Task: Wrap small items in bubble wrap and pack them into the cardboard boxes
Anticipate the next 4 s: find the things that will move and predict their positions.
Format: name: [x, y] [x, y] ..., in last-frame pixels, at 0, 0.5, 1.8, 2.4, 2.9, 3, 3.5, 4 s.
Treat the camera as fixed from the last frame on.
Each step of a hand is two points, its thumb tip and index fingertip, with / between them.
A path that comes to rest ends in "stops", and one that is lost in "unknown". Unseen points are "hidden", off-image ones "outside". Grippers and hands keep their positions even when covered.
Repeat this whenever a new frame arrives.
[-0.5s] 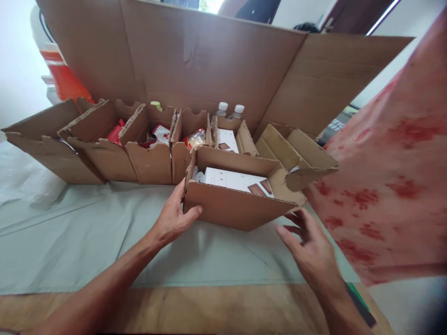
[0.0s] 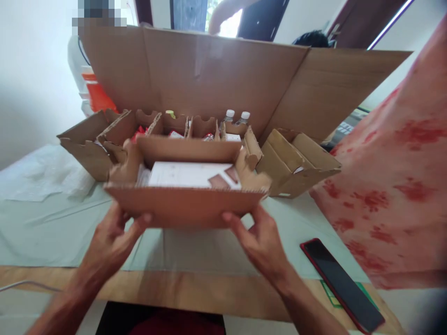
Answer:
cardboard bin with white carton: [187, 186] [200, 176] [283, 204] [276, 162] stops
cardboard bin with white carton: [239, 136] [239, 136] [239, 136] [239, 136] [240, 159] [239, 161] [244, 233] [235, 201]
left hand: [153, 206]/[149, 194] [140, 208]/[141, 184] [279, 298]/[300, 253] [260, 237]/[267, 218] [228, 302]/[235, 289] [229, 309]/[236, 290] [200, 306]/[211, 298] [190, 246]/[191, 216]
right hand: [231, 210]/[232, 200] [248, 209]/[247, 194] [319, 192]/[291, 189] [293, 228]/[288, 219] [247, 166]/[239, 161] [250, 171]/[243, 171] [334, 241]/[323, 236] [268, 208]/[255, 203]

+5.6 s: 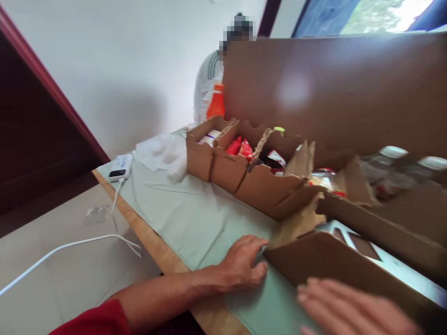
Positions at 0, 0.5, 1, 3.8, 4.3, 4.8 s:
rolled bubble wrap strip: hidden hidden hidden [181, 156] [181, 156] [196, 208]
bubble wrap sheet: [164, 154] [163, 158] [181, 190] [155, 154] [157, 157] [157, 157]
left hand: [262, 268]/[268, 244] [172, 159]/[167, 153] [199, 214]/[201, 216] [150, 156]/[145, 146] [176, 155]/[179, 155] [183, 211]/[188, 209]

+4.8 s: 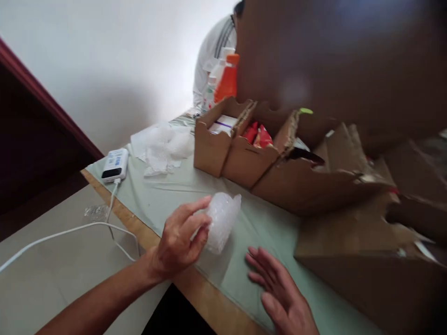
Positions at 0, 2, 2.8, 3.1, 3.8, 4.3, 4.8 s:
rolled bubble wrap strip: [221, 221] hidden [267, 262] [270, 273] [271, 298] [270, 290] outside
left hand: [203, 224]/[211, 222] outside/[250, 300] [234, 276]/[246, 252] [237, 314]/[264, 310] [239, 313]/[264, 301] [241, 302]/[234, 267] outside/[266, 305]

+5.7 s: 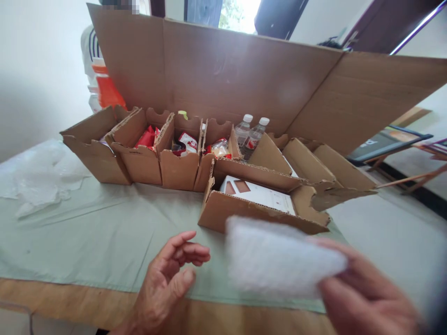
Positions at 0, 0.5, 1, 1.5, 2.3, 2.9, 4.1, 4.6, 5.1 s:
cardboard bin with white carton: [258, 201] [258, 201] [258, 201] [258, 201] [258, 201] [204, 187] [245, 216] [265, 195] [258, 164]
rolled bubble wrap strip: [283, 260] [245, 171] [220, 176] [218, 183] [218, 183] [218, 183] [218, 183] hidden hidden
left hand: [192, 265]/[193, 236] [191, 262]/[193, 255] [191, 269]/[196, 261] [192, 269]/[197, 263] [203, 225]/[195, 195] [162, 221]/[151, 192] [241, 302]/[221, 245] [266, 290]/[268, 240] [248, 242]/[254, 214]
right hand: [300, 265]/[295, 240] [258, 167]/[260, 169] [223, 168]/[224, 172] [222, 186]/[211, 176] [318, 246]/[320, 227] [257, 231]/[255, 219] [278, 206]/[273, 188] [286, 207]/[270, 204] [272, 210]/[264, 210]

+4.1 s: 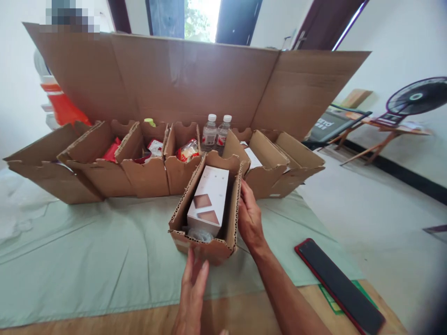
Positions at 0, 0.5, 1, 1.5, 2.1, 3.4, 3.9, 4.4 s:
cardboard bin with white carton: [208, 209] [225, 187] [205, 142] stops
cardboard bin with snack packet: [184, 156] [184, 156] [184, 156] [184, 156] [186, 162] [217, 198] [223, 185] [223, 185]
left hand: [216, 293]/[192, 242] [240, 275]/[237, 228] [224, 234]/[227, 206] [182, 307]/[196, 281] [173, 299]/[181, 282] [170, 239]/[160, 213] [161, 243]/[151, 212] [61, 270]/[66, 250]
right hand: [238, 195]/[237, 179] [251, 194]/[240, 194] [242, 200]/[238, 201] [213, 200]/[211, 189] [188, 172]/[183, 173] [228, 224]/[230, 222] unknown

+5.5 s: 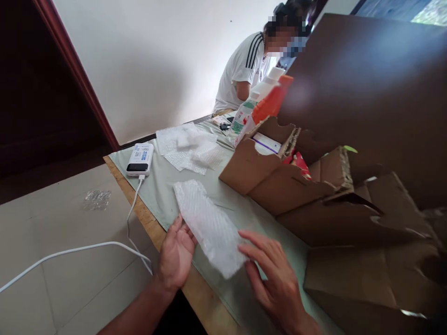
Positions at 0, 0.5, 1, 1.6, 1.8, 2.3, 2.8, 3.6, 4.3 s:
bubble wrap sheet: [208, 228] [272, 310] [277, 304] [276, 301] [273, 294] [275, 294] [282, 297] [282, 298] [282, 320]
left hand: [185, 215]/[193, 207] [266, 262]/[245, 221] outside/[261, 312] outside/[265, 300] [245, 320]/[253, 282] [248, 312]/[265, 295] [249, 329]/[267, 322] [255, 292]/[263, 281] [266, 311]/[276, 290]
right hand: [251, 253]/[237, 250] outside outside outside/[285, 325] [279, 322]/[270, 289] [279, 315]/[274, 283] outside/[282, 331] outside/[290, 321] outside/[284, 318]

